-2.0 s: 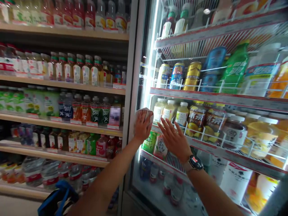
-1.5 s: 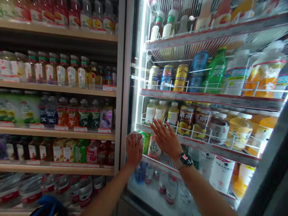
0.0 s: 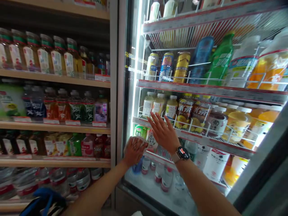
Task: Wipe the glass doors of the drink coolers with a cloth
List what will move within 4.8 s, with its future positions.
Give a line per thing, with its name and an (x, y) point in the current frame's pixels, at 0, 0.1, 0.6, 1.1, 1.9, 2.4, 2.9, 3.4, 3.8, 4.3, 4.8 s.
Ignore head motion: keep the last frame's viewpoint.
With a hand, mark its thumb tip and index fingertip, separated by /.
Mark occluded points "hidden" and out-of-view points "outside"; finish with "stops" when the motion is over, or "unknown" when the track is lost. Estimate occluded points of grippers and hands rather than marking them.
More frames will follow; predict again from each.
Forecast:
gray cleaning cloth: (136, 146) (136, 139) (135, 110) (138, 123) (143, 129) (140, 106) (155, 134) (163, 141) (172, 113) (189, 142) (196, 111)
left hand: (142, 150)/(147, 143) (141, 145)/(147, 138) (143, 118)/(143, 106) (143, 133)/(146, 124) (149, 137)/(152, 127) (147, 112)/(148, 101) (162, 137)/(167, 127) (174, 149)/(182, 141) (181, 124)/(189, 111) (200, 152)/(215, 145) (205, 124)/(220, 109)
right hand: (152, 129)/(147, 117) (153, 130)/(148, 117) (153, 131)/(148, 119) (154, 131)/(148, 119) (158, 128)/(153, 116) (166, 130)/(166, 116) (187, 131)/(192, 117) (189, 131)/(194, 117) (199, 133)/(202, 119) (222, 142)/(235, 128) (224, 142)/(238, 128)

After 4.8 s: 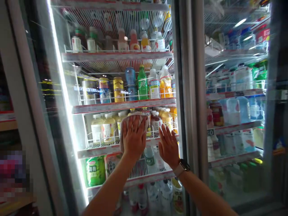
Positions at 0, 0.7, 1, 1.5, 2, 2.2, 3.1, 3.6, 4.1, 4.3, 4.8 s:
gray cleaning cloth: (134, 127) (146, 145) (145, 149) (111, 166) (97, 135) (89, 126) (83, 129) (86, 189) (82, 142) (82, 173) (81, 149)
left hand: (144, 134)/(146, 121) (153, 154)/(146, 138) (128, 159)/(122, 142) (96, 164)/(87, 153) (95, 166)/(87, 155) (82, 169)/(69, 158) unknown
right hand: (160, 142)/(160, 130) (157, 159)/(153, 142) (141, 156)/(147, 140) (109, 178)/(103, 164) (99, 146)/(87, 136) (90, 138)/(76, 125) (85, 141)/(69, 132) (93, 196)/(75, 194) (82, 155)/(68, 147) (90, 182)/(74, 176) (84, 160)/(68, 152)

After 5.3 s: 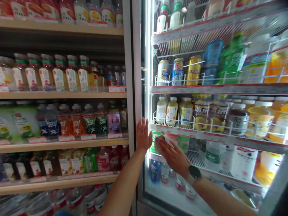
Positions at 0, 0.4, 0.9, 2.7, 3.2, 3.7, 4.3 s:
gray cleaning cloth: (162, 145) (161, 122) (160, 137) (164, 141) (163, 141) (160, 142) (193, 98)
right hand: (166, 153)/(157, 144) (160, 131)/(154, 121) (159, 146)/(154, 137) (161, 148)/(157, 139) (161, 148)/(156, 139) (157, 150)/(153, 140) (184, 109)/(182, 95)

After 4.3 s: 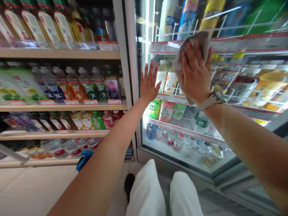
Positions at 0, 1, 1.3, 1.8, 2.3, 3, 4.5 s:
gray cleaning cloth: (193, 55) (163, 83) (163, 100) (157, 67) (158, 106) (161, 99) (164, 74)
left hand: (162, 80)/(157, 64) (156, 83)/(154, 67) (156, 86)/(154, 71) (152, 87)/(148, 74) (149, 87)/(148, 73) stops
right hand: (179, 71)/(181, 51) (160, 93)/(156, 79) (163, 109)/(157, 99) (156, 78)/(149, 61) (159, 114)/(152, 106) (162, 109)/(155, 99) (160, 85)/(157, 69)

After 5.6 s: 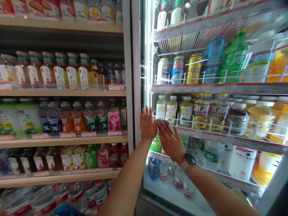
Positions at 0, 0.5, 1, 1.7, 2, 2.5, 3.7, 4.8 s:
gray cleaning cloth: (165, 128) (169, 122) (167, 133) (179, 107) (174, 142) (165, 122) (160, 133) (154, 110)
right hand: (162, 139)/(156, 128) (166, 129)/(161, 117) (163, 142)/(159, 130) (170, 115)/(169, 101) (172, 151)/(167, 140) (164, 131)/(158, 120) (177, 133)/(175, 120) (176, 133)/(173, 120)

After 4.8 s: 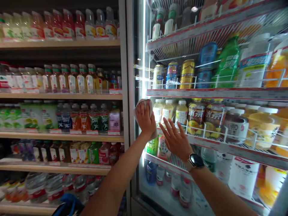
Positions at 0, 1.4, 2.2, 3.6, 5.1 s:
gray cleaning cloth: (144, 113) (143, 148) (148, 151) (146, 136) (151, 124)
left hand: (152, 112)/(148, 102) (148, 150)/(145, 140) (152, 157)/(156, 149) (153, 143)/(153, 134) (160, 131)/(159, 120)

